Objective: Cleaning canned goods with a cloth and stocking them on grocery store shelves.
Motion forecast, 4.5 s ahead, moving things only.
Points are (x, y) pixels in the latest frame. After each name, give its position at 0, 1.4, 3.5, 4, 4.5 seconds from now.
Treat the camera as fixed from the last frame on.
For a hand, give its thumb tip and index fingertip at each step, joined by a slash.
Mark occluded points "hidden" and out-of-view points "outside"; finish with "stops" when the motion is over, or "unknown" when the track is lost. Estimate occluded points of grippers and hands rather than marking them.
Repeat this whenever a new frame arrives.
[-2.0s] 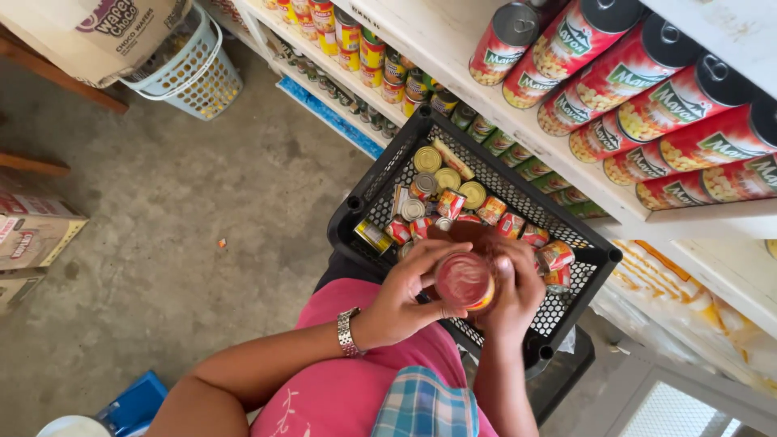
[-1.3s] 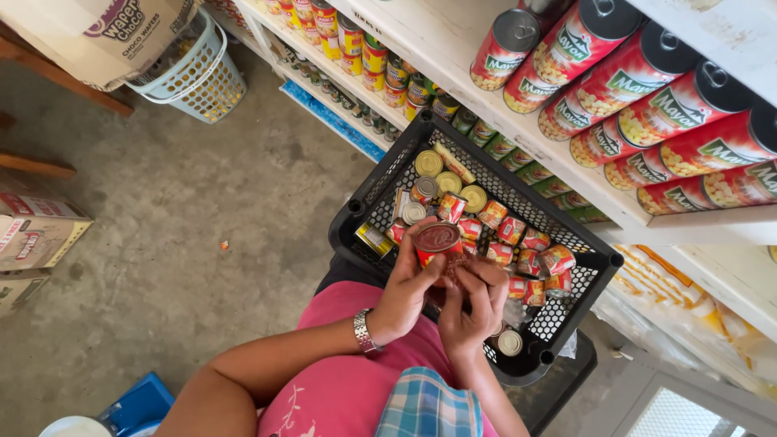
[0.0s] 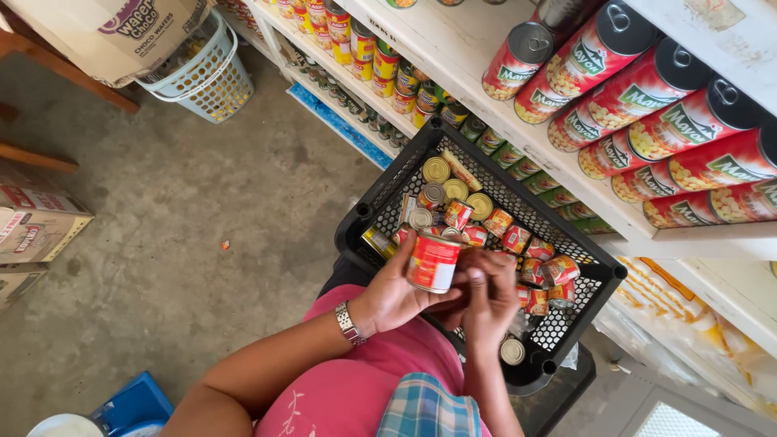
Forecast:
red and yellow can: (432, 263) (447, 287) (450, 294) (451, 303) (444, 311)
brown cloth: (461, 291) (460, 254) hidden hidden (483, 299)
left hand: (414, 229)/(456, 250) (444, 283)/(467, 258) (432, 293)/(461, 294) (443, 314)/(456, 262) (435, 307)/(456, 285)
right hand: (472, 267)/(466, 266) (483, 287)/(478, 281) unknown

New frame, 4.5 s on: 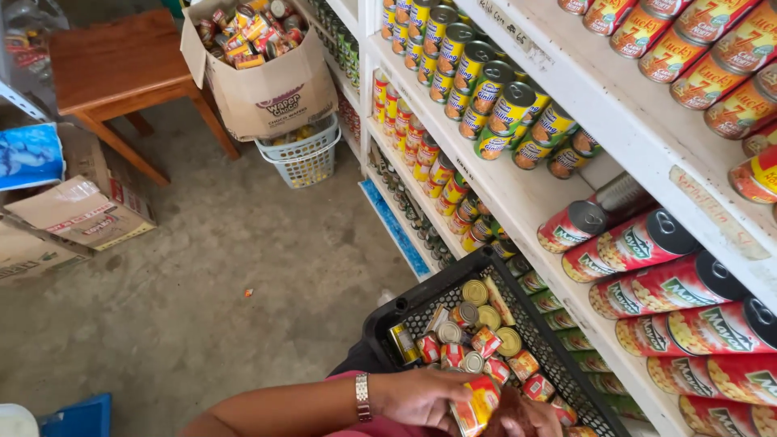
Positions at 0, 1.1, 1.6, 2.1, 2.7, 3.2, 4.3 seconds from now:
red and yellow can: (475, 404) (477, 364) (483, 360) (493, 371) (500, 347) (493, 390) (492, 395)
brown cloth: (510, 413) (464, 394) (493, 381) (521, 375) (500, 384) (521, 377) (510, 421)
left hand: (470, 395)/(491, 384) (473, 385)/(499, 352) (475, 375)/(507, 339) (490, 378)/(504, 354) (486, 350)/(499, 355) (499, 421)/(501, 364) (486, 411)/(517, 375)
right hand: (506, 413)/(507, 401) (485, 386)/(486, 371) (509, 376)/(505, 360) (529, 377)/(524, 359) (510, 380)/(511, 376) (518, 384)/(515, 376) (524, 404)/(526, 395)

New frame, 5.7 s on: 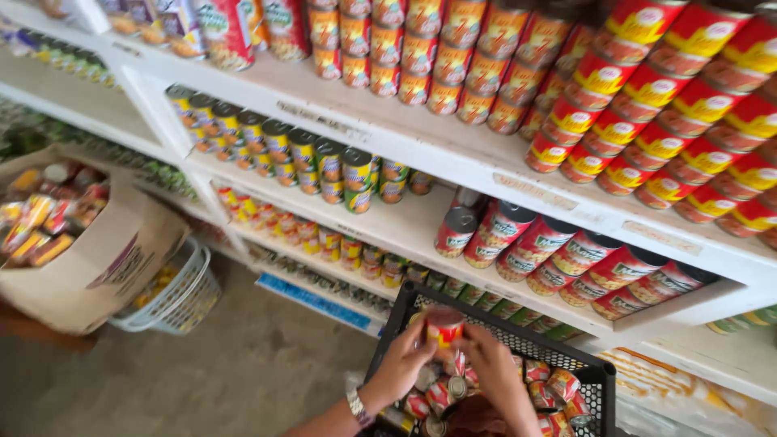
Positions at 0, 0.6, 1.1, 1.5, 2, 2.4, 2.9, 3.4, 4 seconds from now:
red and yellow can: (443, 331) (468, 102) (469, 95) (476, 101) (492, 131) hidden hidden hidden hidden
brown cloth: (471, 420) (471, 420) (471, 420) (471, 420) (471, 420) (457, 413) (460, 431) outside (529, 410)
small red and orange can: hidden hidden hidden hidden hidden hidden hidden (395, 371) (374, 368)
left hand: (436, 339)/(445, 313) (488, 164)/(486, 113) (494, 153)/(493, 107) (500, 156)/(497, 112) (492, 155)/(488, 106) (427, 328)/(430, 302) (423, 411)/(439, 386) (390, 357)/(401, 363) (387, 391)/(385, 364)
right hand: (457, 341)/(454, 333) (506, 162)/(514, 152) (516, 158)/(513, 166) (515, 159)/(515, 172) (526, 198)/(523, 203) (475, 407)/(474, 397) outside outside (592, 436)/(605, 417)

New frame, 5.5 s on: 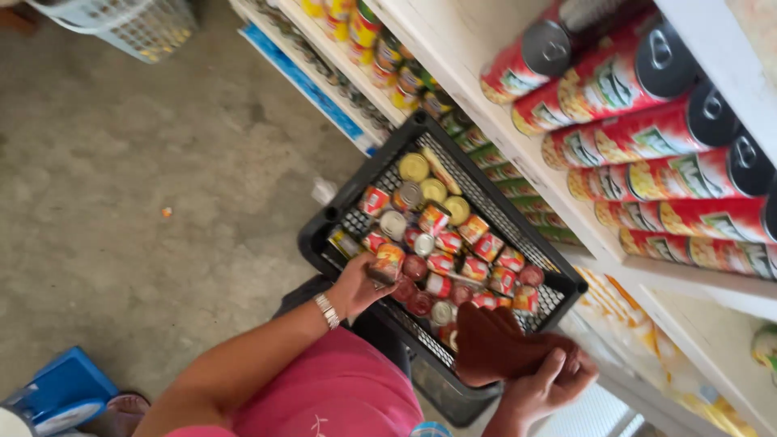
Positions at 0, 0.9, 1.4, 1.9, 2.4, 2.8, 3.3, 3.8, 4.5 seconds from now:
brown cloth: (504, 346) hidden hidden hidden (398, 310) (417, 411) (453, 338) (467, 328) (449, 338)
orange Lucky 7 can: (386, 263) (337, 275) (362, 298) (384, 316) (405, 341) (406, 360) (429, 347) (427, 361) (412, 341)
left hand: (382, 257)/(395, 257) (315, 262)/(336, 253) (364, 339)/(346, 264) (367, 304)/(374, 290) (404, 351)/(414, 306) (404, 352)/(425, 337) (420, 384)/(419, 332) (422, 370)/(417, 355) (419, 372)/(403, 307)
right hand: (557, 351)/(561, 359) (347, 314)/(336, 293) unknown

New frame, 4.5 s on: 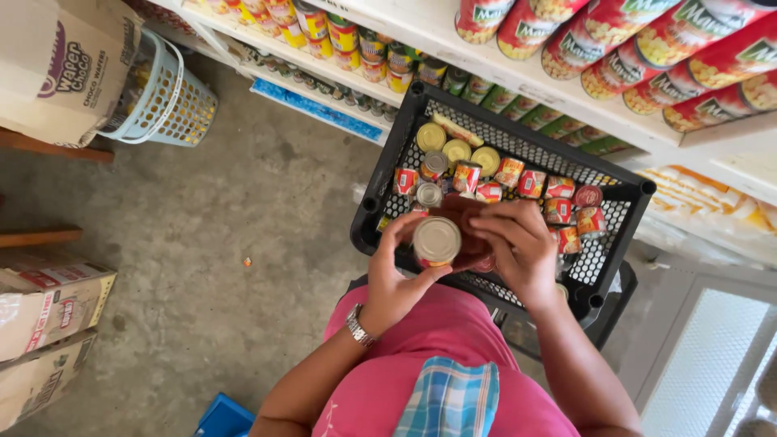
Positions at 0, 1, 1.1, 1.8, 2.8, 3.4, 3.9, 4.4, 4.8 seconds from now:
brown cloth: (467, 231) (456, 190) (458, 193) (457, 224) (422, 215) (431, 242) (430, 253) (441, 193) (429, 248)
orange Lucky 7 can: (436, 243) (418, 224) (417, 215) (415, 221) (398, 208) (397, 222) (408, 230) (407, 223) (405, 223)
left hand: (450, 267)/(419, 216) (402, 227)/(416, 223) (400, 225)/(417, 222) (420, 234)/(397, 202) (395, 210)/(405, 194) (376, 202)/(409, 202) (388, 209)/(421, 216) (426, 241)/(410, 198) (423, 239)/(412, 199)
right hand: (481, 234)/(471, 233) (435, 226)/(435, 218) (432, 235)/(427, 232) (469, 222)/(464, 216) (410, 224)/(405, 217) (437, 225)/(433, 221) (433, 223)/(429, 222) (431, 230)/(419, 228) (431, 225)/(423, 216)

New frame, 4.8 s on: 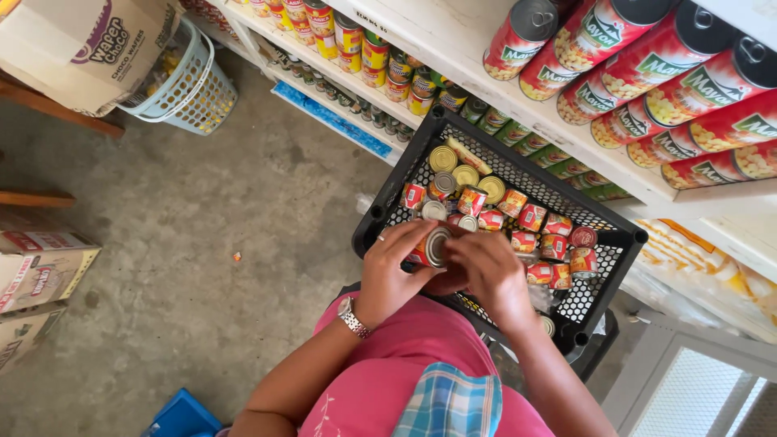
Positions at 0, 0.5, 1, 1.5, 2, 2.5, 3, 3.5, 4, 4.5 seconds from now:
brown cloth: (449, 274) (457, 235) (450, 215) (456, 227) (451, 277) (455, 242) (433, 233) (424, 266) (473, 211) (442, 218)
orange Lucky 7 can: (429, 246) (430, 255) (424, 242) (423, 262) (429, 260) (427, 265) (429, 267) (436, 243) (435, 235) (419, 235)
left hand: (443, 265)/(440, 225) (446, 268)/(442, 228) (436, 264)/(436, 223) (447, 277)/(440, 234) (448, 280)/(439, 234) (450, 285)/(440, 241) (450, 290)/(436, 242) (430, 241)/(438, 230) (451, 260)/(434, 219) (442, 258)/(414, 222)
right hand: (454, 253)/(448, 243) (446, 249)/(439, 229) (445, 248)/(441, 227) (436, 264)/(423, 245) (449, 260)/(443, 234) (443, 278)/(433, 259) (446, 257)/(437, 240) (460, 237)/(460, 227) (447, 253)/(444, 244) (448, 246)/(438, 238)

